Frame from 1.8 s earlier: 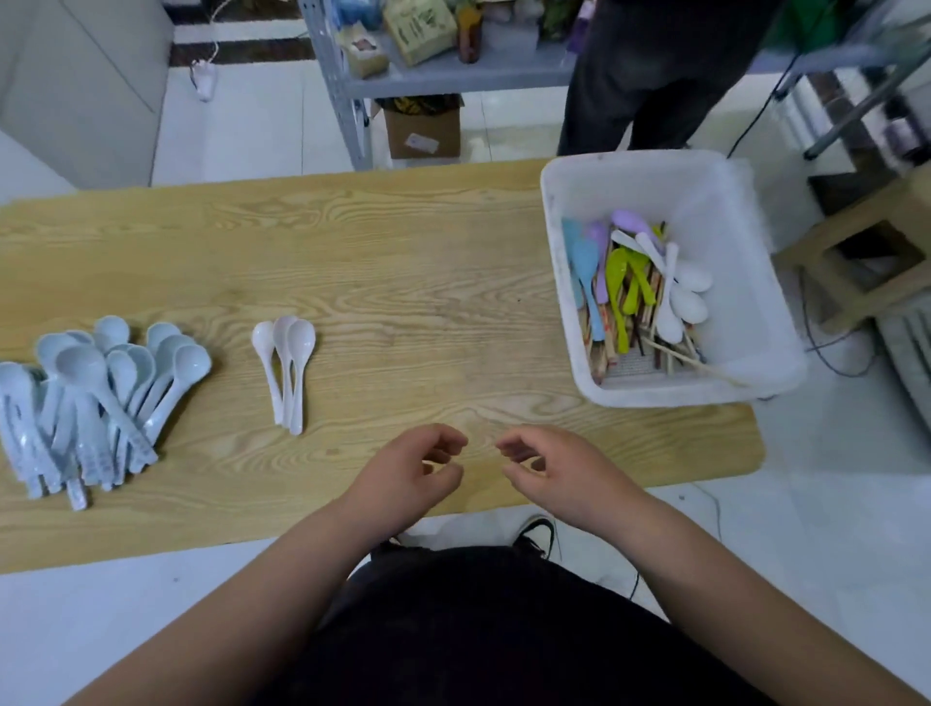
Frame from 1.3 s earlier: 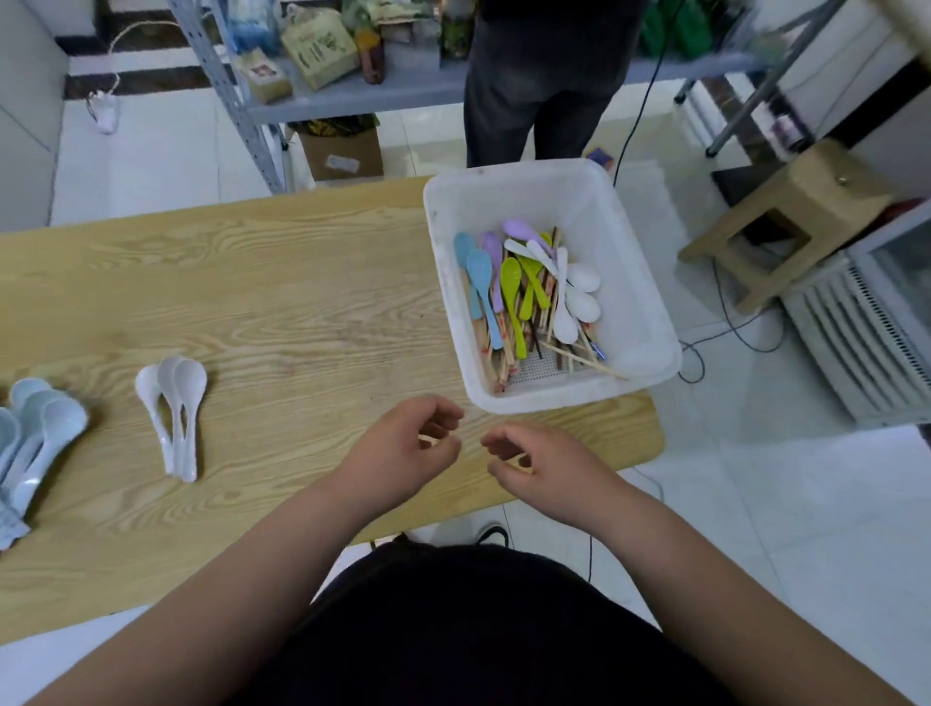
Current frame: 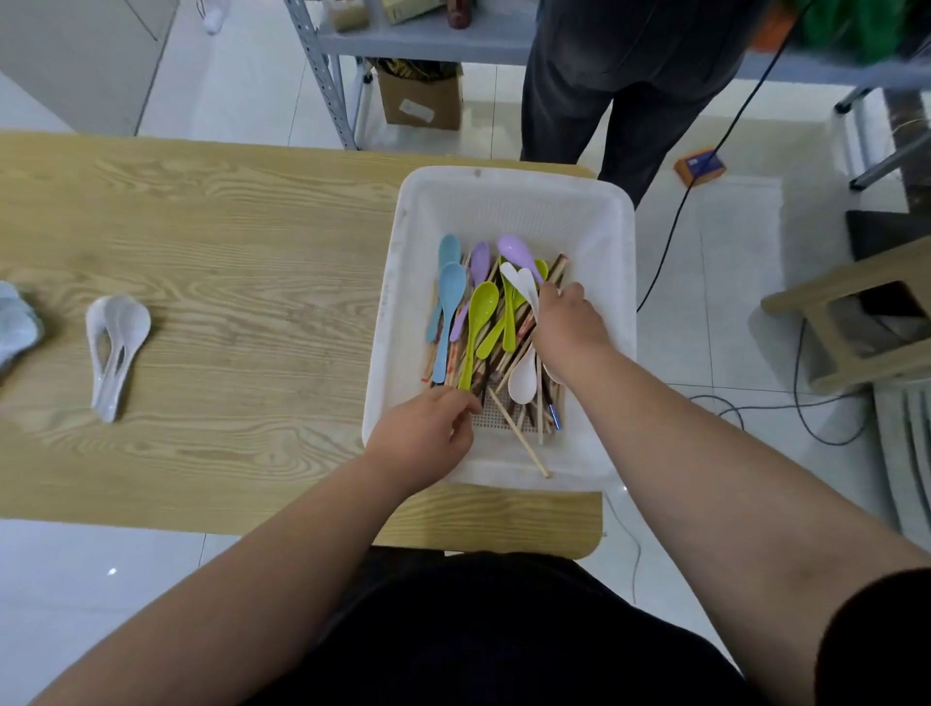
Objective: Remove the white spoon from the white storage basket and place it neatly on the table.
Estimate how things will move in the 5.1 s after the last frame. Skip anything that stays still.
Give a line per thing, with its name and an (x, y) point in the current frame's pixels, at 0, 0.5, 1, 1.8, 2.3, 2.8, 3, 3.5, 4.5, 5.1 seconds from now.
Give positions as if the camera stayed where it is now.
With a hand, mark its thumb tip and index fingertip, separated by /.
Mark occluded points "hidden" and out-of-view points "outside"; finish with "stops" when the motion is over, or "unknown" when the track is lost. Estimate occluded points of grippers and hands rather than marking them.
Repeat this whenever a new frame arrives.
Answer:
bunch of white spoons: (527, 320) (526, 339) (519, 362) (524, 331) (485, 372) (446, 385) (421, 404) (355, 389) (166, 431) (100, 373)
left hand: (468, 417)/(476, 404) (464, 417)/(476, 409) (463, 417)/(477, 417) (460, 351)/(469, 350) (461, 419)/(475, 398) (402, 422)/(426, 398) (371, 415)/(401, 407) (358, 421)/(378, 407) (149, 435)/(168, 424) (63, 366)/(59, 368)
right hand: (556, 322)/(552, 288) (525, 343)/(549, 286) (518, 374)/(528, 357) (523, 322)/(520, 306) (481, 353)/(471, 334) (482, 369)/(542, 321) (435, 444)/(453, 386) (349, 449)/(353, 432) (137, 418)/(137, 411) (151, 368)/(140, 356)

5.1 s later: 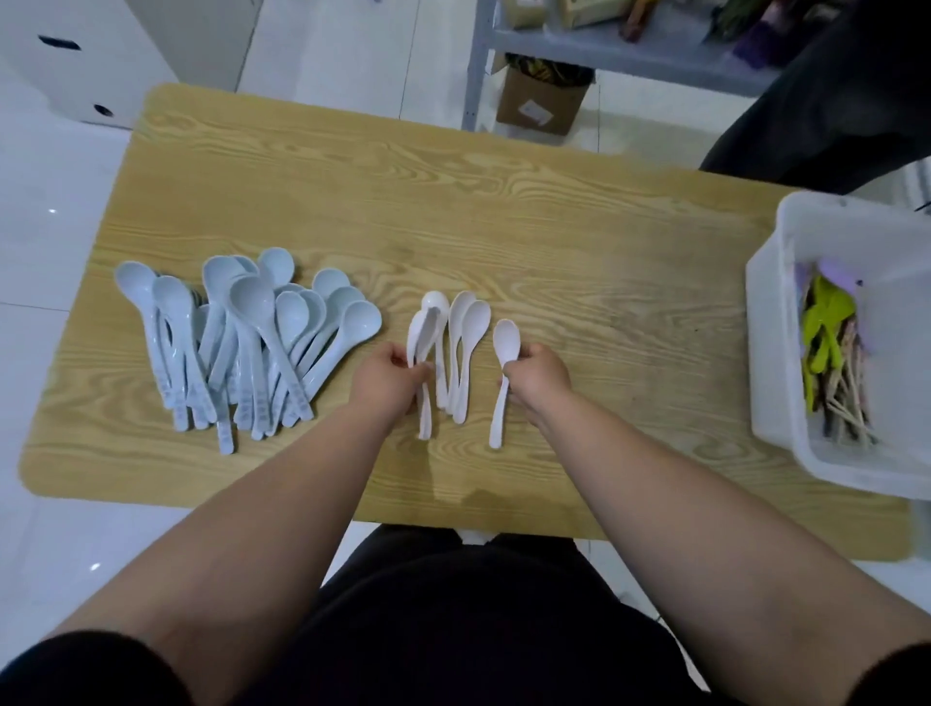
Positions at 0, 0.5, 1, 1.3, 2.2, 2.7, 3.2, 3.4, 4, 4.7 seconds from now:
blue plastic spoon: (781, 322) (781, 322) (781, 322) (781, 322) (781, 322) (781, 322) (799, 324) (808, 327) (852, 321) (842, 350)
purple plastic spoon: (844, 284) (844, 284) (844, 284) (844, 284) (844, 284) (844, 284) (838, 290) (864, 308) (848, 358) (845, 389)
green plastic spoon: (829, 313) (829, 313) (829, 313) (829, 313) (829, 313) (829, 313) (829, 313) (829, 313) (829, 313) (910, 326)
left hand: (430, 364)/(417, 365) (433, 391)/(428, 351) (535, 473)/(549, 448) (714, 495)/(731, 463) (881, 474)/(889, 449) (827, 383)/(807, 361) (791, 361)/(768, 347) (807, 368)/(797, 364) (849, 373)/(863, 375) (843, 402)/(834, 381)
right hand: (512, 370)/(502, 357) (479, 384)/(476, 360) (599, 462)/(586, 446) (781, 505)/(757, 474) outside/(911, 448) (911, 375)/(885, 354) (862, 340)/(838, 326) (887, 347)/(878, 335) (890, 393)/(876, 396) (907, 387)/(901, 372)

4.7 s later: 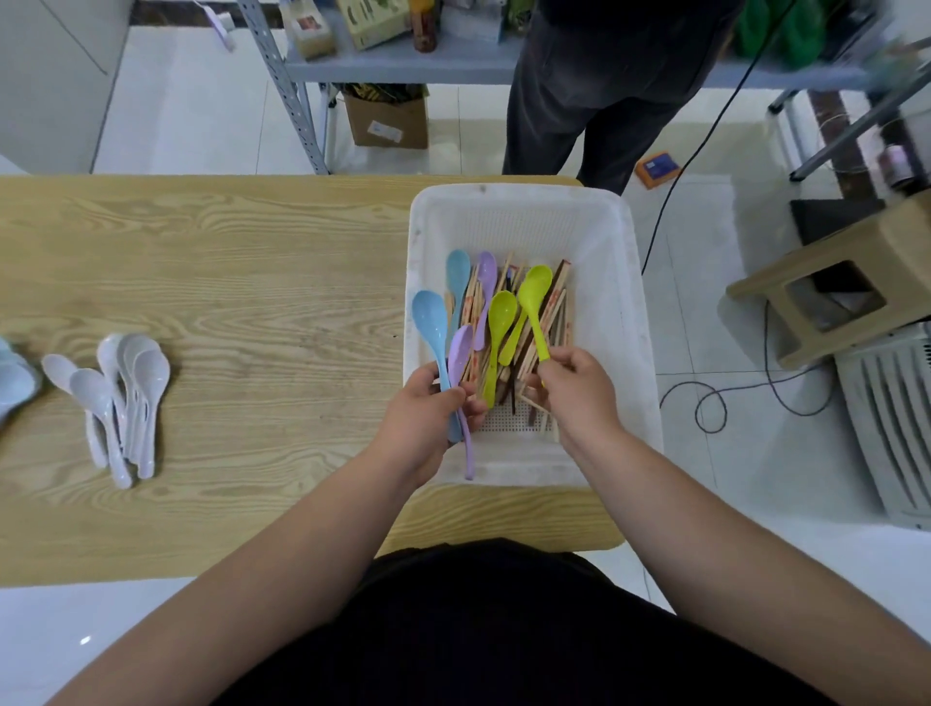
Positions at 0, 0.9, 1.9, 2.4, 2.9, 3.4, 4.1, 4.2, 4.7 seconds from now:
blue plastic spoon: (438, 344) (434, 400) (254, 420) (220, 373) stops
purple plastic spoon: (461, 381) (458, 398) (272, 427) (233, 382) (227, 375) (233, 384) stops
green plastic spoon: (535, 306) (472, 396) (295, 432) (248, 394) (239, 419) stops
blue plastic spoon: (457, 285) (457, 285) (457, 285) (457, 285) (457, 285) (457, 285) (457, 285) (464, 287) (470, 304)
pair of green plastic spoons: (503, 330) (503, 330) (503, 330) (503, 330) (503, 330) (503, 330) (503, 330) (503, 330) (517, 313)
left hand: (459, 396)/(462, 374) (472, 428)/(478, 401) (259, 451)/(272, 438) (217, 413)/(221, 414) (204, 437)/(220, 403) (348, 435)/(361, 397) (482, 345)/(460, 314) (483, 330)/(460, 312) (474, 328)/(459, 318)
right hand: (542, 369)/(539, 354) (493, 480)/(483, 453) (258, 425)/(259, 421) (226, 381)/(229, 379) (231, 405)/(251, 375) (406, 422)/(399, 396) (545, 426)/(535, 420) (540, 419)/(530, 411) (503, 343)/(518, 327)

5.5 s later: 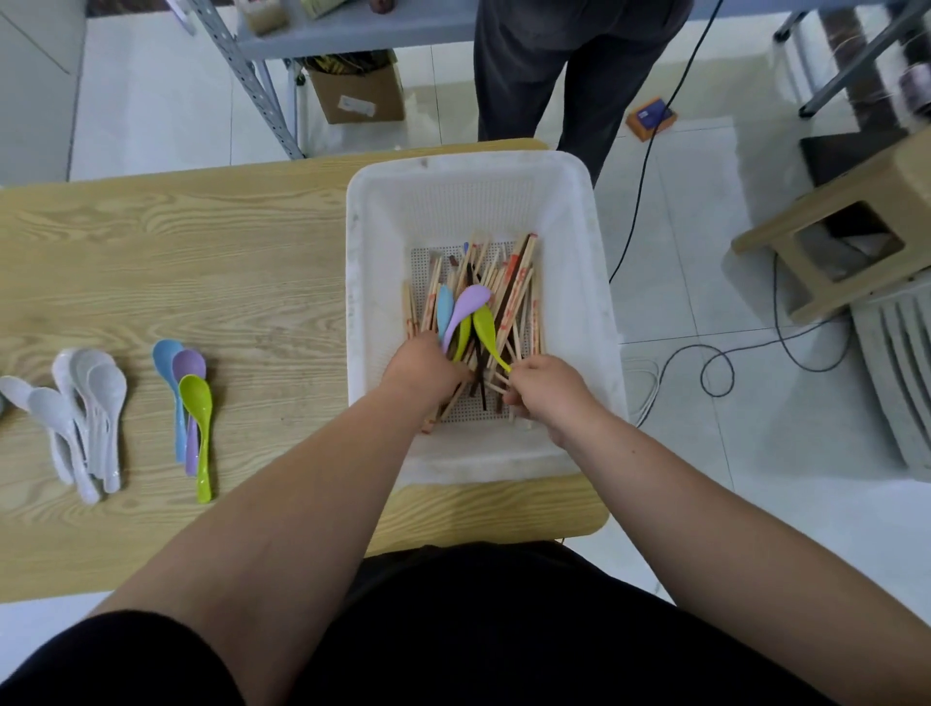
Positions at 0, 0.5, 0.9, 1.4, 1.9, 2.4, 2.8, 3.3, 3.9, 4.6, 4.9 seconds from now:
blue plastic spoon: (444, 320) (460, 377) (420, 385) (282, 397) (144, 397) (160, 401) (158, 421) stops
purple plastic spoon: (461, 314) (444, 322) (429, 346) (283, 372) (156, 386) (174, 395) (180, 406) stops
pair of green plastic spoons: (480, 335) (485, 339) (468, 350) (305, 358) (241, 368) (215, 389) stops
bunch of wrapped chopsticks: hidden hidden hidden (422, 328) (422, 328) (422, 328) (422, 328) (422, 328) (422, 328) (444, 319) (447, 326)
left hand: (461, 365)/(443, 361) (490, 388)/(494, 376) (445, 394)/(463, 396) (301, 423)/(314, 408) (142, 431)/(149, 438) (169, 457)/(162, 420) (163, 482)/(176, 442) (295, 462)/(315, 422) (459, 376)/(429, 341) (462, 355)/(422, 340) (461, 360)/(427, 348)
right hand: (513, 375)/(502, 380) (501, 392)/(487, 351) (494, 404)/(471, 360) (332, 396)/(315, 368) (260, 412)/(261, 373) (210, 458)/(236, 414) (216, 475)/(232, 441) (364, 447)/(358, 423) (539, 409)/(530, 403) (539, 408)/(536, 408) (541, 407)/(540, 409)

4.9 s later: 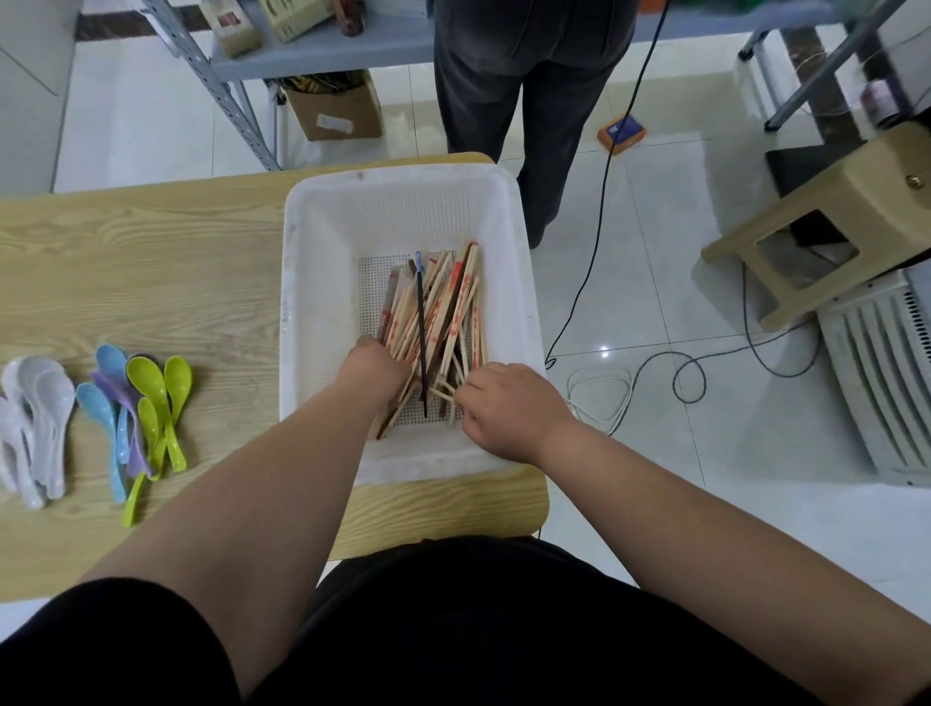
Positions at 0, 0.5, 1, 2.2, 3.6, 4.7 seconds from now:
bunch of wrapped chopsticks: (390, 332) (373, 349) (308, 367) (282, 434) (282, 400) (282, 400)
bunch of wrapped chopsticks: (415, 328) (415, 328) (415, 328) (415, 328) (408, 345) (221, 421)
left hand: (403, 364)/(372, 353) (391, 353)/(375, 362) (330, 372)/(327, 367) (265, 461)/(264, 426) (414, 365)/(398, 358) (221, 454)/(206, 457)
right hand: (468, 407)/(473, 410) (424, 425)/(432, 424) (369, 436)/(395, 453) (357, 433)/(366, 464) (437, 421)/(459, 431) (342, 441)/(369, 458)

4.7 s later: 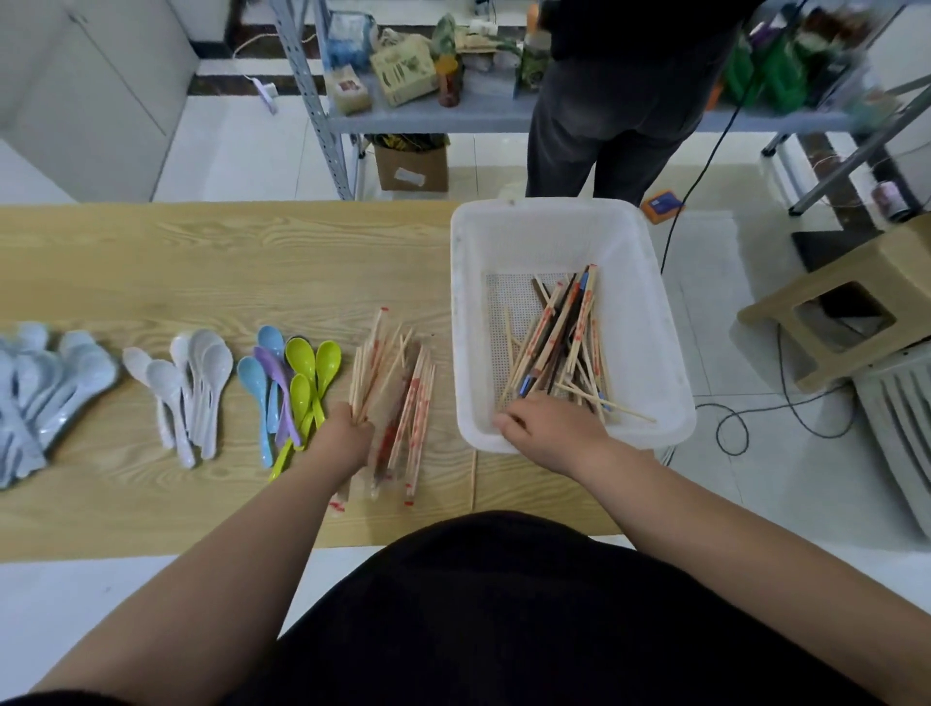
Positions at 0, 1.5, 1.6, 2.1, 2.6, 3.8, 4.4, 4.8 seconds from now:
bunch of wrapped chopsticks: (364, 400) (394, 394) stops
bunch of wrapped and dark chopsticks: (550, 338) (550, 338) (550, 338) (557, 326) (546, 329) (377, 399) (380, 368) (380, 368)
bunch of wooden and brown chopsticks: (585, 349) (585, 349) (585, 349) (585, 349) (585, 349) (585, 349) (585, 349) (575, 327)
left hand: (365, 429)/(351, 430) (509, 336)/(511, 309) (539, 349)/(533, 323) (555, 358)/(526, 351) (539, 351)/(529, 348) (390, 422)/(377, 412) (469, 359)/(461, 324) (512, 369)/(503, 351)
right hand: (500, 415)/(516, 437) (598, 398)/(603, 410) (597, 399)/(599, 410) (600, 399)/(604, 411) (601, 399)/(602, 410) (545, 415)/(567, 442) (542, 413)/(570, 438) (557, 348)/(592, 306)

